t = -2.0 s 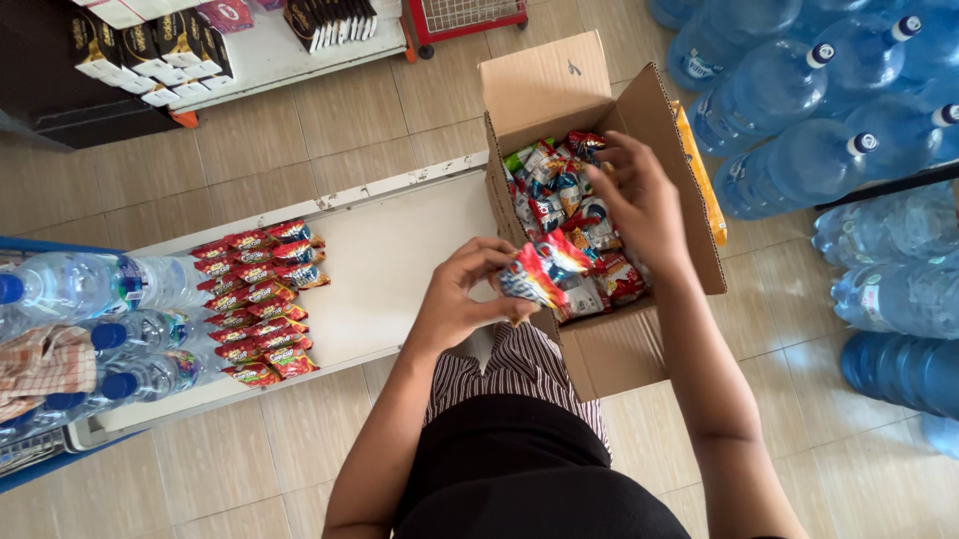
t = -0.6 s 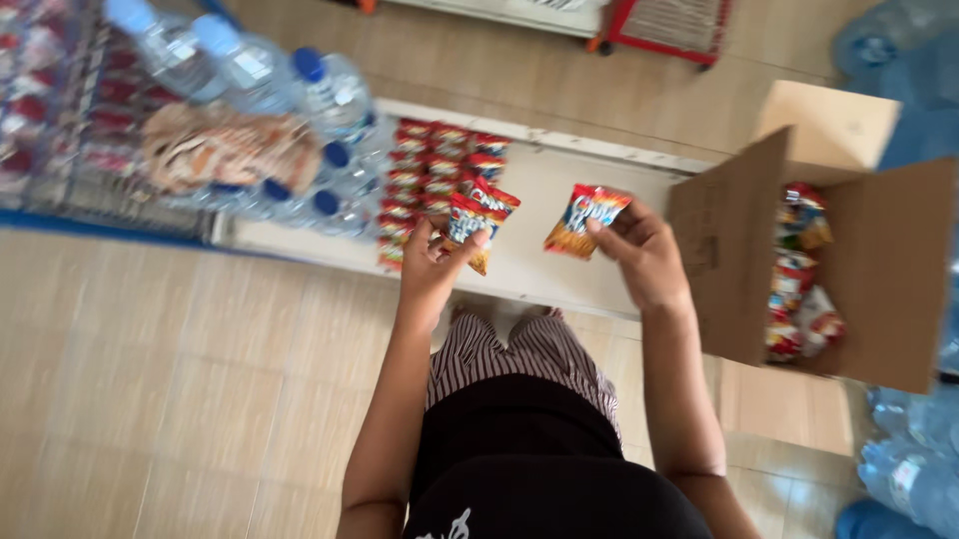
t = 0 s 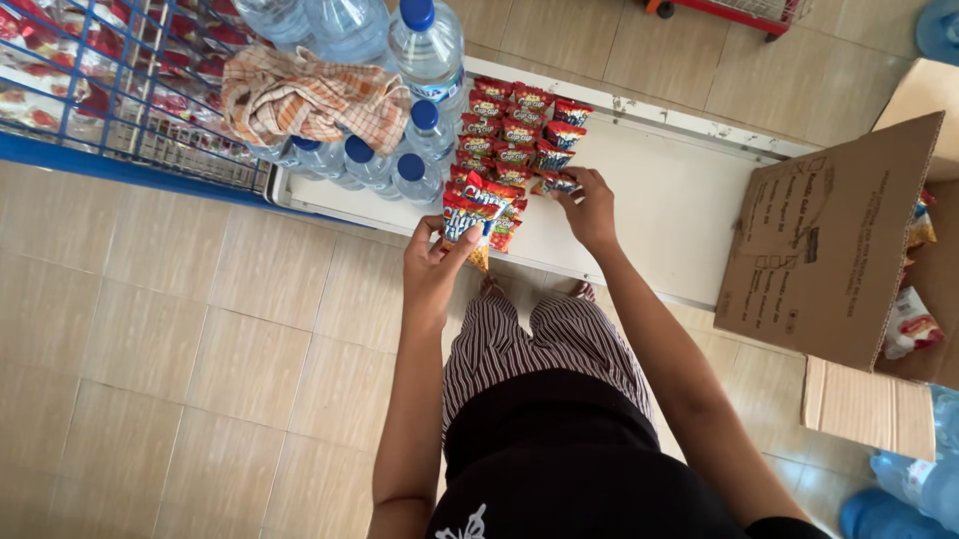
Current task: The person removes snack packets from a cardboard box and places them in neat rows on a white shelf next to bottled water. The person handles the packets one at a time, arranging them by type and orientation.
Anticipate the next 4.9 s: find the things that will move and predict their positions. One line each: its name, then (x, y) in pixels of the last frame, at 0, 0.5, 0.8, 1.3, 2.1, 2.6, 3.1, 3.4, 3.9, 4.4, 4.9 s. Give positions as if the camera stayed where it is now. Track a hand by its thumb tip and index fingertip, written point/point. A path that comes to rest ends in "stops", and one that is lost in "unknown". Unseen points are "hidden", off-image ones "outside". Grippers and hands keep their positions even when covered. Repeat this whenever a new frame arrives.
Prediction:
red and blue Chips packet: (489, 196) (491, 208) (487, 206) (485, 211) (565, 207) (556, 197) (546, 195) (546, 196) (547, 193) (551, 203) (551, 203)
red and blue Chips packet: (466, 225) (467, 234) (462, 234) (461, 237) (453, 244) (452, 249) (445, 251) (450, 248) (452, 246) (522, 247) (564, 221)
left hand: (474, 231)/(459, 224) (474, 240)/(462, 230) (471, 241)/(458, 229) (469, 244)/(458, 231) (466, 258)/(449, 240) (463, 259)/(448, 242) (455, 261)/(441, 244) (460, 259)/(445, 242) (465, 258)/(450, 242) (532, 266)/(509, 235) (515, 258)/(492, 226)
right hand: (553, 194)/(562, 170) (550, 186)/(561, 165) (555, 185)/(565, 161) (555, 185)/(569, 154) (566, 214)/(571, 197) (552, 204)/(565, 190) (545, 198)/(554, 185) (547, 199)/(554, 185) (553, 196)/(568, 174) (542, 257)/(541, 223) (560, 225)/(569, 210)

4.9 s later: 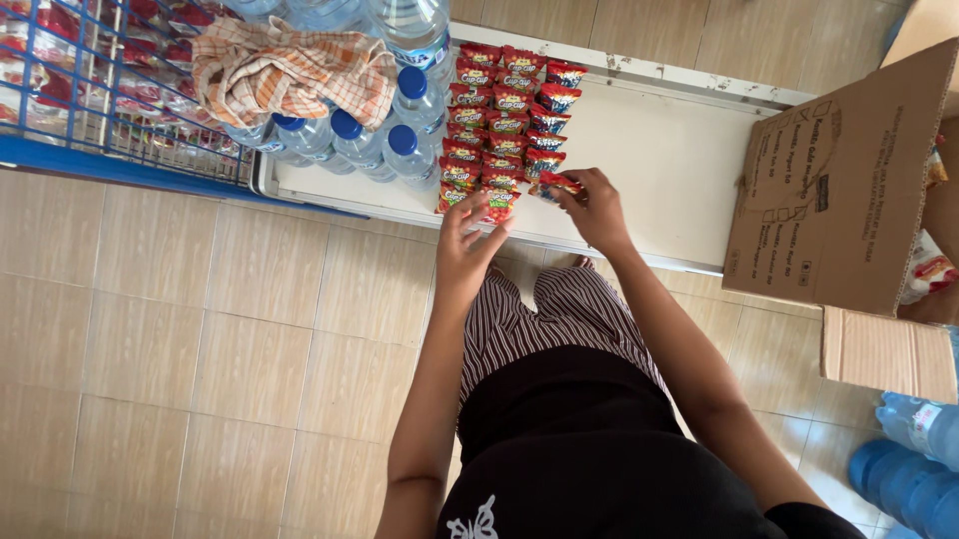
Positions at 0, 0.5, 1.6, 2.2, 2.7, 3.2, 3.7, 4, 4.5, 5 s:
red and blue Chips packet: (557, 187) (537, 183) (554, 196) stops
red and blue Chips packet: hidden hidden hidden hidden hidden outside (852, 266) (709, 256) (589, 230) (549, 217)
red and blue Chips packet: hidden hidden hidden hidden hidden outside outside (726, 199) (492, 210) (470, 224)
left hand: (511, 226)/(484, 197) (493, 237)/(479, 214) (592, 184)/(597, 165) outside (926, 245)/outside (952, 247)/(956, 180) (831, 243)/(823, 197) (664, 222)/(649, 203) (464, 211)/(466, 211) (445, 225)/(449, 218)
right hand: (554, 191)/(562, 175) (537, 191)/(548, 175) (658, 213)/(687, 175) outside (860, 173)/(845, 141) outside (839, 280)/(849, 219) (702, 272)/(708, 218) (578, 242)/(593, 217) (545, 228)/(565, 209)

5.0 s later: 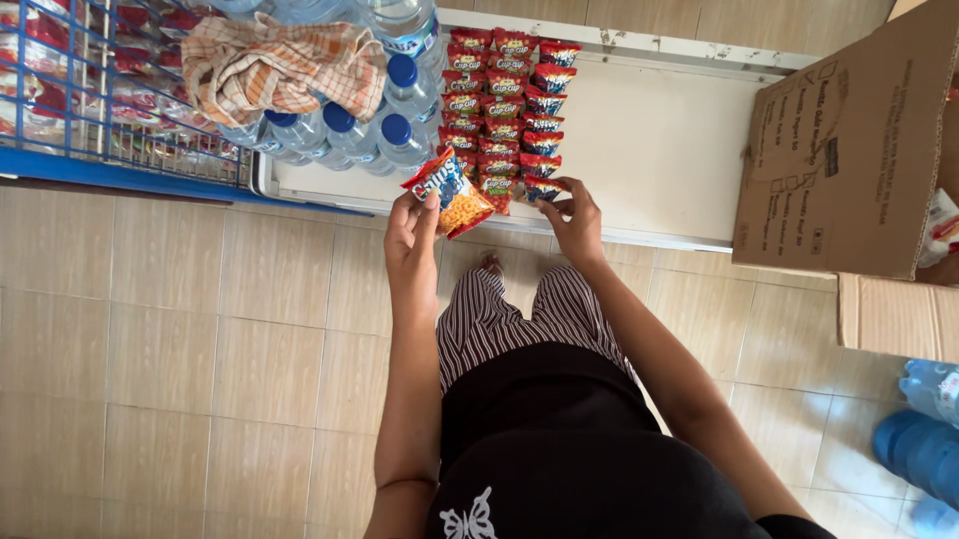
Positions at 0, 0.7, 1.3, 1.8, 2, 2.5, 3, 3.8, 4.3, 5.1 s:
red and blue Chips packet: (450, 193) (462, 211) (501, 211) (549, 211) (540, 205) stops
left hand: (429, 200)/(434, 194) (446, 217)/(446, 205) (491, 215)/(496, 203) (497, 209)/(518, 166) (495, 201)/(522, 162) (499, 196)/(515, 163) (494, 198)/(511, 171) (509, 204)/(502, 164) (725, 164)/(738, 111) outside
right hand: (540, 203)/(558, 181) (539, 202)/(561, 177) (557, 214)/(577, 180) (552, 221)/(568, 202) (541, 219)/(559, 200) (538, 219)/(563, 199) (536, 219)/(559, 201) (582, 225)/(596, 191) (797, 203)/(820, 170) (923, 112)/(956, 89)

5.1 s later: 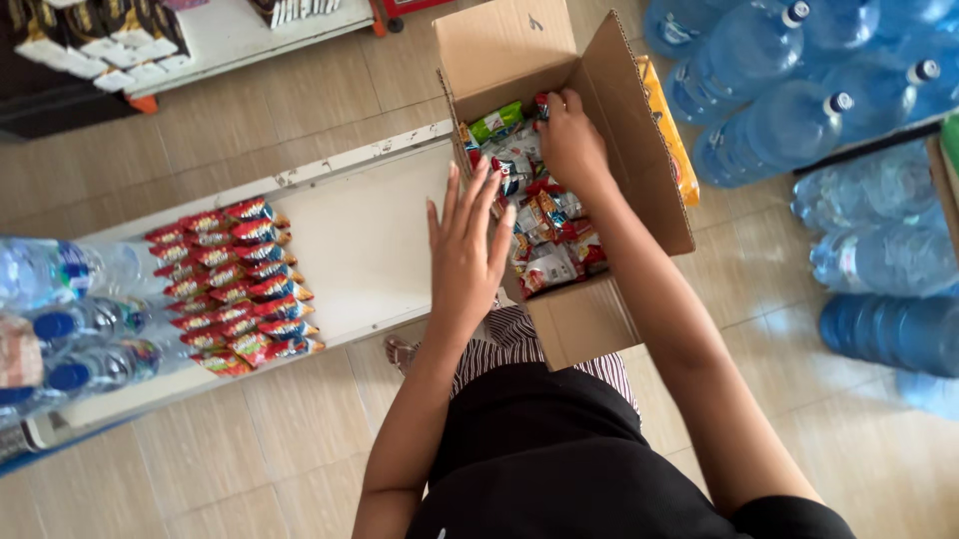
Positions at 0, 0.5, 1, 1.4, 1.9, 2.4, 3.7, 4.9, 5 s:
red and blue Chips packet: (542, 108) (520, 148) (496, 180) (454, 167) (535, 184) (422, 178) (195, 321) (148, 347) (150, 344)
red and blue Chips packet: hidden hidden hidden (561, 182) (578, 188) (464, 181) (230, 311) (183, 332) (185, 330)
red and blue Chips packet: hidden hidden hidden hidden hidden hidden (280, 281) (288, 213) (286, 212)
left hand: (511, 214)/(496, 171) (502, 218)/(465, 171) (492, 203)/(466, 178) (453, 190)/(437, 165) (527, 204)/(524, 177) (466, 207)/(423, 182) (228, 336)/(210, 327) (176, 358)/(167, 343) (178, 357)/(169, 343)
right hand: (543, 124)/(553, 96) (543, 135)/(535, 133) (553, 214)/(548, 168) (570, 215)/(560, 166) (579, 191)/(581, 144) (528, 157)/(520, 120) (329, 257)/(336, 236) (314, 217)/(326, 191) (316, 215)/(324, 190)

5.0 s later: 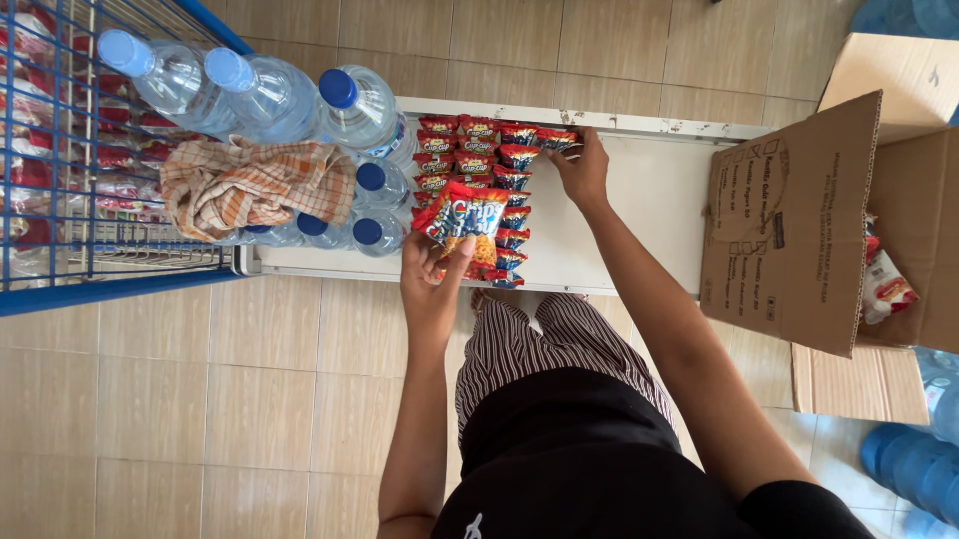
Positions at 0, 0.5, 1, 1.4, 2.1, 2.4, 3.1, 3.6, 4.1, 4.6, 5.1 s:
red and blue Chips packet: (436, 219) (430, 216) (429, 217) (434, 218) (486, 228) (466, 229) (457, 235) (458, 234) (459, 237) (467, 235) (471, 236)
red and blue Chips packet: (475, 220) (467, 217) (470, 219) (474, 219) (552, 203) (580, 155) (552, 152) stops
left hand: (467, 244)/(444, 225) (462, 240)/(436, 223) (465, 243)/(443, 227) (472, 241)/(446, 224) (476, 236)/(472, 228) (447, 236)/(448, 228) (439, 243)/(441, 235) (438, 244)/(442, 235) (442, 246)/(445, 239) (450, 245)/(451, 237) (453, 247)/(454, 238)
right hand: (549, 152)/(569, 132) (551, 151)/(564, 134) (554, 148)/(569, 131) (557, 148)/(573, 133) (564, 200)/(559, 186) (573, 158)/(585, 143) (550, 163)/(563, 143) (555, 161)/(575, 131) (555, 163)/(572, 127) (554, 166)/(571, 137) (560, 171)/(579, 138)

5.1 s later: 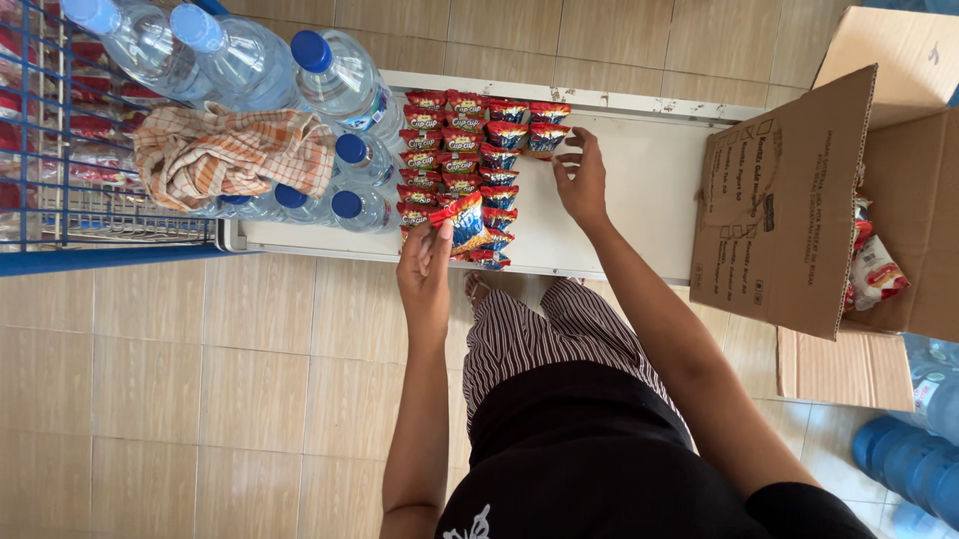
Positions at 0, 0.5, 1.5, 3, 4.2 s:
red and blue Chips packet: (463, 222) (504, 212) (544, 161) stops
left hand: (445, 232)/(446, 224) (486, 222)/(490, 213) (466, 243)/(472, 227) (682, 226)/(683, 196) (892, 266)/(900, 221)
right hand: (557, 160)/(576, 127) (515, 244)/(520, 207) (544, 178)/(569, 143) (779, 267)/(785, 232) outside

